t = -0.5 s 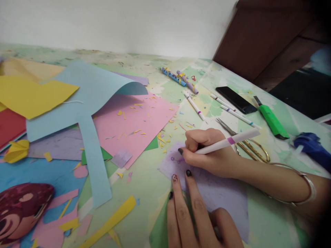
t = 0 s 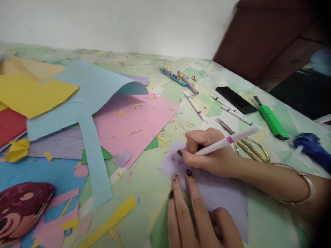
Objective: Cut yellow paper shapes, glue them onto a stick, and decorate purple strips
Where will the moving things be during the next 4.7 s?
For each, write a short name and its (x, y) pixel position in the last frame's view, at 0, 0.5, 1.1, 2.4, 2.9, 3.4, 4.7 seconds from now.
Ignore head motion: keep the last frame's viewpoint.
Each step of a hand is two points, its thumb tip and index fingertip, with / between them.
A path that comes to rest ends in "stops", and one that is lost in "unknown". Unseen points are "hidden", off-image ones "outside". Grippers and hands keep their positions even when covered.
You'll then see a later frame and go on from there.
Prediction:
white marker with purple band: (221, 143) (231, 149) stops
right hand: (184, 153)/(205, 153) (191, 155)/(204, 153) (195, 152)/(217, 156) (196, 152)/(219, 156) stops

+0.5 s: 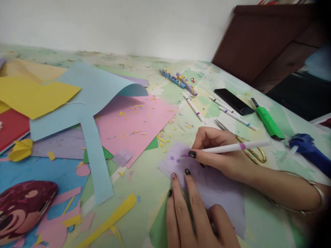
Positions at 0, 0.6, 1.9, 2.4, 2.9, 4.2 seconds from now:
right hand: (190, 154)/(202, 153) (193, 152)/(215, 156) (194, 152)/(216, 155) stops

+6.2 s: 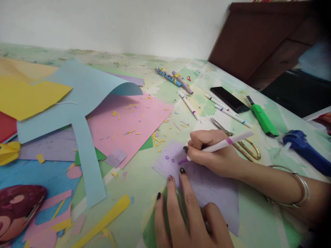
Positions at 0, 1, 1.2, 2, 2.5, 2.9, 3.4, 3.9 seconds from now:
white marker with purple band: (219, 145) (238, 163) (234, 158) (235, 155) (236, 157) (227, 147) (200, 137) (201, 140)
left hand: (197, 202)/(205, 216) (225, 220)/(222, 220) (222, 221)/(223, 221) (245, 232)/(251, 237) (249, 220)/(241, 233) (229, 217)/(238, 224) (218, 210)/(221, 201) (210, 210)/(220, 211)
right hand: (189, 152)/(210, 153) (201, 166)/(217, 170) (198, 162)/(215, 168) (198, 158)/(210, 160) (198, 158)/(202, 162) (198, 158)/(193, 154) (179, 157)/(185, 155) (180, 155)/(187, 159)

